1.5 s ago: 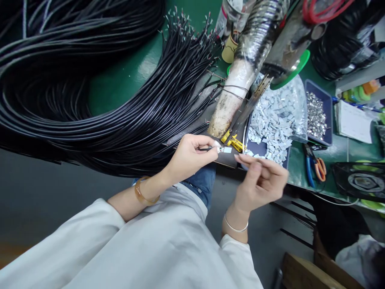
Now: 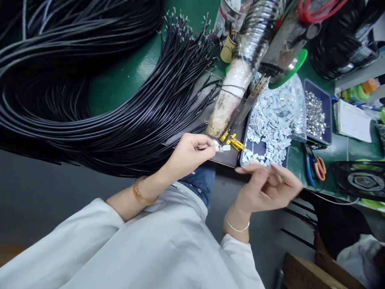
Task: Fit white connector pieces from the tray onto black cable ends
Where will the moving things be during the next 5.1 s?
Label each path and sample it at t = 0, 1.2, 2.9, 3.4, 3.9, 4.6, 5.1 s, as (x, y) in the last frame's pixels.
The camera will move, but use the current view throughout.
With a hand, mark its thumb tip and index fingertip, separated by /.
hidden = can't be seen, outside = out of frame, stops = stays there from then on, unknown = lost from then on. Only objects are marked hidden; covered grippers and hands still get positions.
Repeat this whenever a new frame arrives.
black cable: hidden hidden hidden (196, 123) (200, 140) (207, 166) (204, 165)
white connector piece: hidden hidden hidden hidden (261, 158) (255, 167) (224, 159)
right hand: (259, 166)/(269, 163) (229, 156)/(229, 159) unknown

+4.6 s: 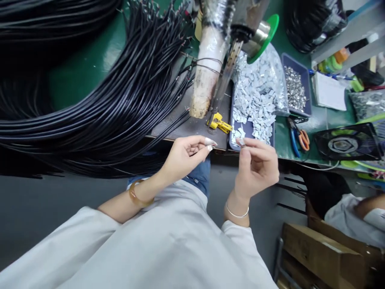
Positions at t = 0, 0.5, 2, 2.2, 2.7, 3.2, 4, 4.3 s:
black cable: (196, 149) (192, 149) (189, 145) (186, 141) (187, 138) (189, 130) stops
white connector piece: (240, 141) (211, 140) (216, 140) (212, 140) (211, 135) (211, 128) stops
left hand: (217, 150)/(216, 149) (215, 148)/(209, 149) (210, 150)/(207, 150) (205, 144)/(201, 148) (207, 141)/(206, 143) (205, 132)/(205, 133) stops
right hand: (244, 147)/(243, 150) (214, 147)/(212, 144) (220, 149)/(218, 146) (215, 150)/(214, 147) (216, 147)/(217, 147) (213, 143)/(216, 145) stops

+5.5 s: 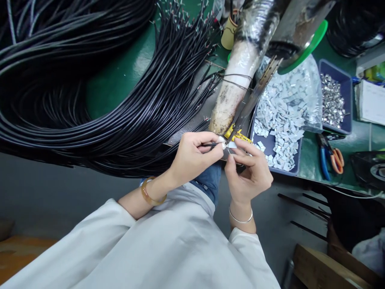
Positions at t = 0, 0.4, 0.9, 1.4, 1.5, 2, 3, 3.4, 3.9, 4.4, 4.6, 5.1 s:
black cable: (209, 144) (207, 146) (208, 146) (207, 177) (218, 179) hidden hidden hidden hidden hidden hidden hidden
black cable: hidden hidden hidden hidden hidden (184, 122) (205, 154) (208, 158) (207, 161) (208, 161) (205, 156) (206, 153)
white connector piece: (232, 144) (229, 147) (230, 148) (227, 179) (233, 181) hidden hidden hidden hidden hidden hidden hidden
white connector piece: hidden hidden hidden hidden hidden hidden (260, 160) (226, 153) (229, 153) (237, 149) (236, 158) (228, 154)
left hand: (222, 147)/(224, 152) (222, 148)/(223, 152) (224, 151)/(226, 155) (216, 179)/(218, 184) (214, 174)/(217, 175) (184, 116)/(185, 114) (223, 159)/(220, 156) (232, 169)/(222, 162) (228, 165)/(225, 165) (230, 163)/(227, 165) (231, 162)/(224, 161) (225, 157)/(220, 158)
right hand: (228, 156)/(230, 157) (228, 155)/(229, 154) (229, 159)/(233, 160) (267, 178)/(271, 175) (266, 169)/(270, 169) (261, 146)/(263, 149) (265, 158)/(270, 166) (229, 158)/(226, 158) (230, 160)/(231, 156) (240, 161)/(237, 158) (238, 169)/(237, 166) (233, 164)/(234, 166)

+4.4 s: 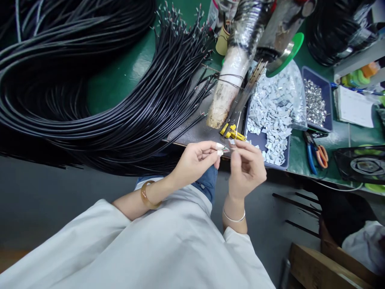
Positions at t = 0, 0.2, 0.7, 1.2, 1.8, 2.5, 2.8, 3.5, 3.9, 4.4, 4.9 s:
black cable: (206, 153) (203, 149) (204, 147) (204, 143) (206, 138) (206, 139) (206, 139) (204, 147) (204, 144) (206, 141) (207, 162)
white connector piece: (232, 142) (231, 149) (225, 147) (228, 142) (228, 136) (227, 138) (228, 138) (224, 148) (224, 144) (227, 140) (229, 164)
left hand: (227, 154)/(224, 157) (227, 153)/(220, 154) (221, 150)/(217, 150) (227, 146)/(222, 148) (223, 140)/(222, 142) (223, 142)/(222, 144) (222, 141)/(222, 144) (222, 151)/(216, 153) (219, 147)/(217, 151) (221, 142)/(222, 143) (219, 161)/(218, 164)
right hand: (235, 153)/(233, 150) (234, 160)/(233, 156) (229, 157)/(230, 157) (230, 154)/(232, 154) (226, 150)/(228, 150) (226, 149)/(227, 150) (224, 147)/(225, 147) (228, 151)/(229, 152) (227, 151)/(227, 150) (223, 147)/(224, 146) unknown

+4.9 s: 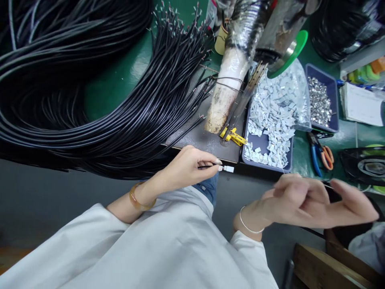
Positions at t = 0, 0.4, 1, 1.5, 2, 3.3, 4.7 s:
black cable: hidden (191, 117) (196, 153) (206, 156) (206, 158) (203, 153) (204, 142)
white connector piece: hidden hidden (256, 148) (241, 153) (236, 153) (225, 153) (227, 139)
left hand: (218, 166)/(217, 169) (189, 119)/(192, 119) (212, 156)/(205, 154) (231, 162)/(219, 165) (227, 165)/(219, 165) (216, 155)/(214, 160) (219, 144)/(214, 150)

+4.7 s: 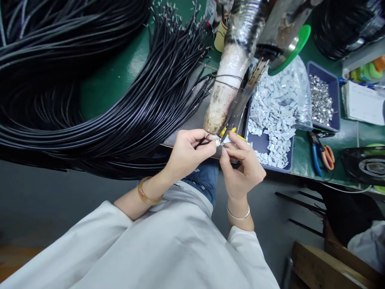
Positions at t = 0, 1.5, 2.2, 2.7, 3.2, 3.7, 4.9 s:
right hand: (222, 152)/(222, 151) (267, 164)/(275, 162) (225, 152)/(227, 155) (224, 151)/(225, 154) (292, 156)/(299, 153) (274, 136)/(275, 142) (225, 159)/(222, 157)

